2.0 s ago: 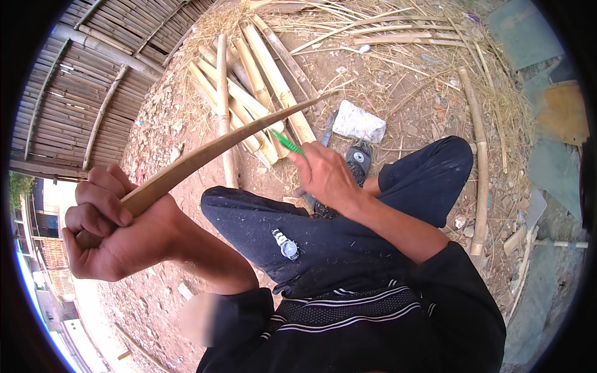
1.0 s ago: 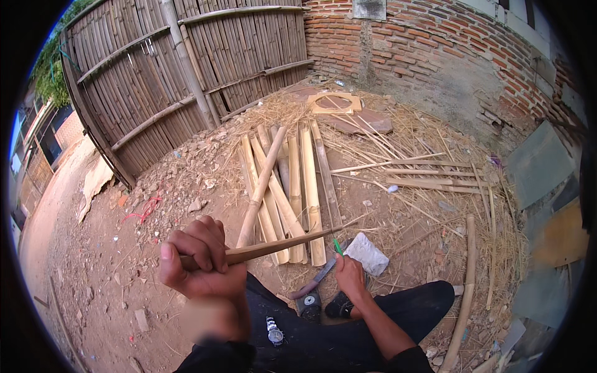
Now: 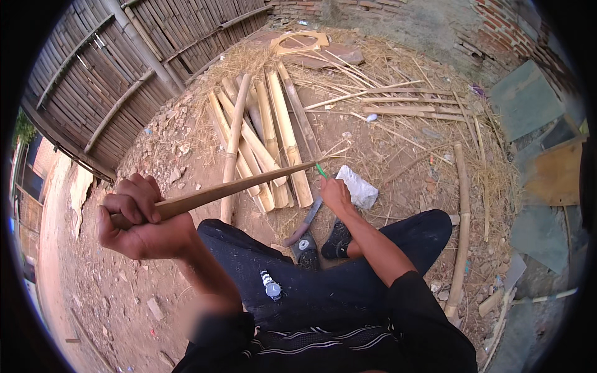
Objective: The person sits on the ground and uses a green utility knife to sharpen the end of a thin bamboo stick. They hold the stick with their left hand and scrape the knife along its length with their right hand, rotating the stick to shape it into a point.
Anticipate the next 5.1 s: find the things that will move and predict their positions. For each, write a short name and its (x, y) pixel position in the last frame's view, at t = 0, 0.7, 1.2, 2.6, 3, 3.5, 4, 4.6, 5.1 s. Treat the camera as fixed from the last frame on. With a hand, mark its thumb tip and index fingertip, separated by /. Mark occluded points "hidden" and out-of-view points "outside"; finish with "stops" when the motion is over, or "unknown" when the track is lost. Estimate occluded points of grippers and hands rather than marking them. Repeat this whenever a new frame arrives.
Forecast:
thin bamboo stick: (233, 186) (221, 199) (213, 212) (259, 208) (250, 212) (260, 207) (252, 193) (248, 192) (239, 187)
green utility knife: (322, 172) (307, 193) (298, 201) (277, 228) (265, 225) (321, 209) (311, 199) (309, 190) (288, 199)
left hand: (98, 211)/(133, 219) (106, 222)/(147, 231) (112, 238)/(158, 243) (130, 249)/(171, 253) (120, 238)/(168, 248) (117, 231)/(164, 242) (107, 210)/(151, 224) (104, 214)/(149, 225) (99, 209)/(137, 216)
right hand: (322, 175)/(328, 185) (308, 205)/(316, 214) (306, 215)/(315, 222) (280, 251)/(298, 251) (285, 243)/(299, 242) (313, 222)/(324, 228) (321, 213)/(329, 222) (308, 205)/(316, 210) (300, 207)/(306, 209)

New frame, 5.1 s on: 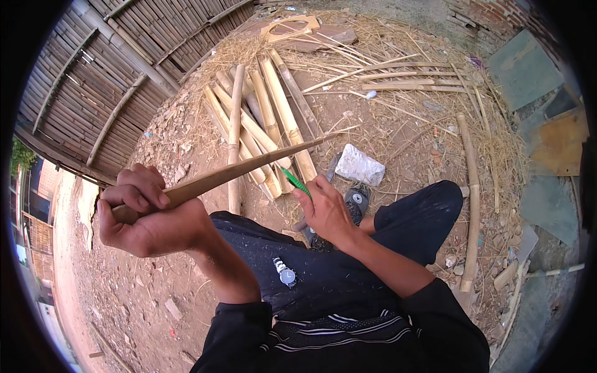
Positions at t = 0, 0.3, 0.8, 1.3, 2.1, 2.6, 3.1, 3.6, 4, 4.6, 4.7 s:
thin bamboo stick: (238, 169) (235, 169) (240, 163) (236, 168) (232, 173) (233, 172) (250, 167) (243, 166) (231, 166) (239, 162) (242, 164)
green utility knife: (294, 181) (290, 179) (332, 159) (320, 152) (315, 150) (282, 176) (330, 174) (296, 168) (281, 172) (304, 166) (292, 170)
left hand: (96, 209)/(135, 211) (96, 210)/(132, 211) (94, 200)/(130, 203) (98, 200)/(128, 206) (99, 200)/(132, 206) (102, 197)/(136, 205) (99, 205)/(142, 213) (95, 198)/(134, 206) (96, 190)/(126, 196) (97, 191)/(128, 201) (97, 193)/(128, 206)
right hand: (306, 188)/(314, 190) (304, 184)/(309, 187) (325, 166)/(332, 174) (316, 158)/(324, 167) (318, 158)/(326, 173) (298, 181)/(310, 192) (327, 183)/(335, 191) (305, 181)/(315, 186) (292, 181)/(302, 188) (308, 176)/(314, 183) (305, 177)/(310, 189)

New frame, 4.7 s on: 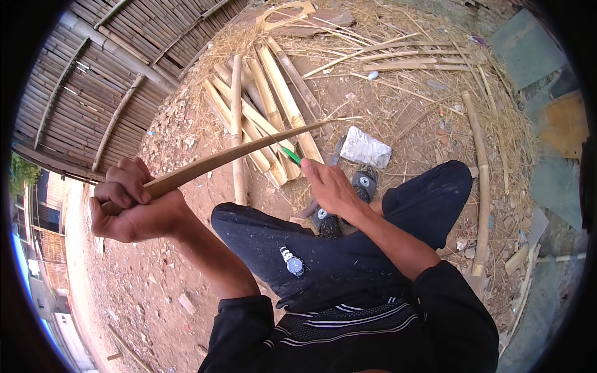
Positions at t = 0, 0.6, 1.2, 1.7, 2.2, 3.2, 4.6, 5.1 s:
thin bamboo stick: (233, 154) (223, 163) (242, 159) (238, 164) (235, 158) (234, 154) (235, 154) (223, 167)
green utility knife: (292, 156) (290, 160) (324, 151) (293, 159) (306, 144) (338, 141) (333, 139) (311, 143)
left hand: (93, 198)/(123, 206) (95, 209)/(130, 211) (96, 217)/(137, 220) (97, 224)/(138, 228) (94, 212)/(130, 216) (91, 208)/(125, 207) (91, 210)/(125, 207) (100, 207)/(128, 215)
right hand: (305, 162)/(312, 174) (299, 170)/(309, 185) (322, 156)/(331, 177) (309, 166)/(315, 178) (311, 157)/(320, 169) (337, 145)/(345, 159) (330, 144)/(335, 156) (312, 155)/(319, 160)

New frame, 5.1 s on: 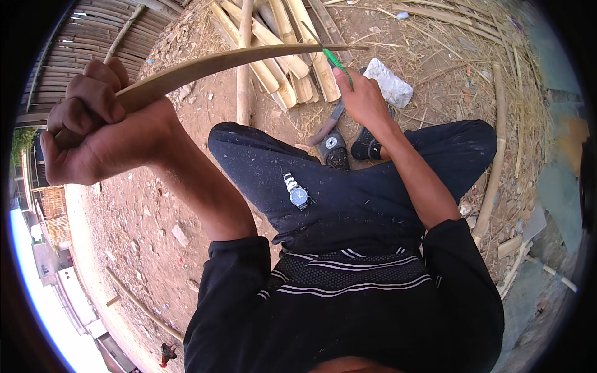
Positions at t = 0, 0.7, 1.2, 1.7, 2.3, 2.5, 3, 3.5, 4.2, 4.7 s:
thin bamboo stick: (224, 60) (229, 60) (225, 57) (246, 50) (237, 59) (224, 52) (227, 61) (239, 54) (255, 48) (260, 49)
green utility knife: (333, 60) (338, 66) (288, 86) (342, 71) (319, 62) (306, 56) (303, 64) (309, 60) (342, 70) (314, 72)
left hand: (52, 133)/(89, 138) (40, 141)/(90, 143) (49, 143)/(89, 141) (47, 145)/(95, 136) (48, 133)/(86, 138) (55, 121)/(78, 117) (55, 141)/(84, 138) (62, 121)/(90, 130) (54, 119)/(97, 113) (53, 127)/(96, 132)
right hand: (334, 72)/(339, 81) (339, 82)/(343, 81) (311, 99)/(321, 98) (335, 89)/(344, 91) (328, 77)/(335, 79) (312, 79)/(322, 82) (317, 81)/(326, 83) (319, 80)/(330, 83) (341, 86)/(350, 89) (332, 84)/(340, 84)

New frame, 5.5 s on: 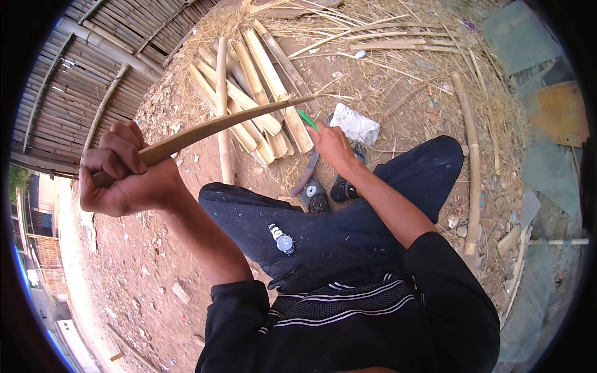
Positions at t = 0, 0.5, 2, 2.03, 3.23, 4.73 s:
thin bamboo stick: (222, 123) (215, 125) (207, 100) (210, 96) (214, 91) (216, 117)
green utility knife: (307, 119) (308, 115) (299, 109) (299, 109) (308, 108) (345, 135)
left hand: (83, 173)/(117, 178) (80, 171)/(113, 175) (59, 117)/(84, 134) (59, 112)/(85, 129) (63, 96)/(83, 108) (60, 176)/(91, 183)
right hand: (305, 131)/(312, 130) (311, 123)/(319, 125) (308, 118)/(314, 134) (309, 119)/(314, 131) (311, 111)/(321, 129) (348, 138)/(356, 144)

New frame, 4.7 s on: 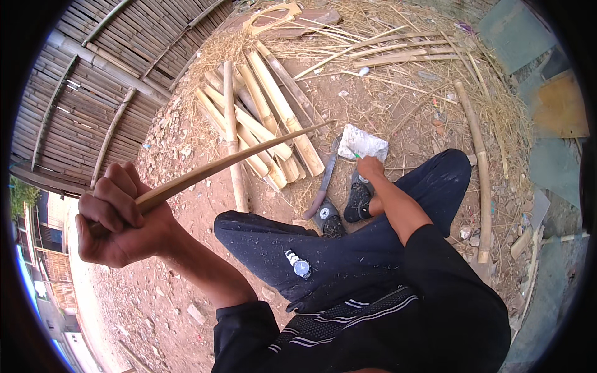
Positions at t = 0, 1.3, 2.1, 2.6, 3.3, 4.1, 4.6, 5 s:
thin bamboo stick: (233, 159) (239, 174) (241, 195) (240, 188) (249, 191) (258, 195) (245, 191) (255, 190)
green utility knife: (356, 156) (287, 184) (304, 184) (310, 184) (305, 185) (313, 172) (284, 194) (303, 174)
left hand: (79, 220)/(112, 226) (85, 252)/(124, 251) (124, 288)/(158, 283) (125, 276)/(159, 271) (135, 292)/(169, 284) (147, 308)/(189, 290) (133, 276)/(163, 273) (135, 279)/(166, 271)
right hand: (359, 158)/(367, 164) (298, 188)/(308, 191) (309, 196)/(322, 201) (318, 196)/(329, 196) (321, 192)/(325, 222) (320, 190)/(332, 199) (301, 192)/(312, 196) (302, 186)/(311, 190)

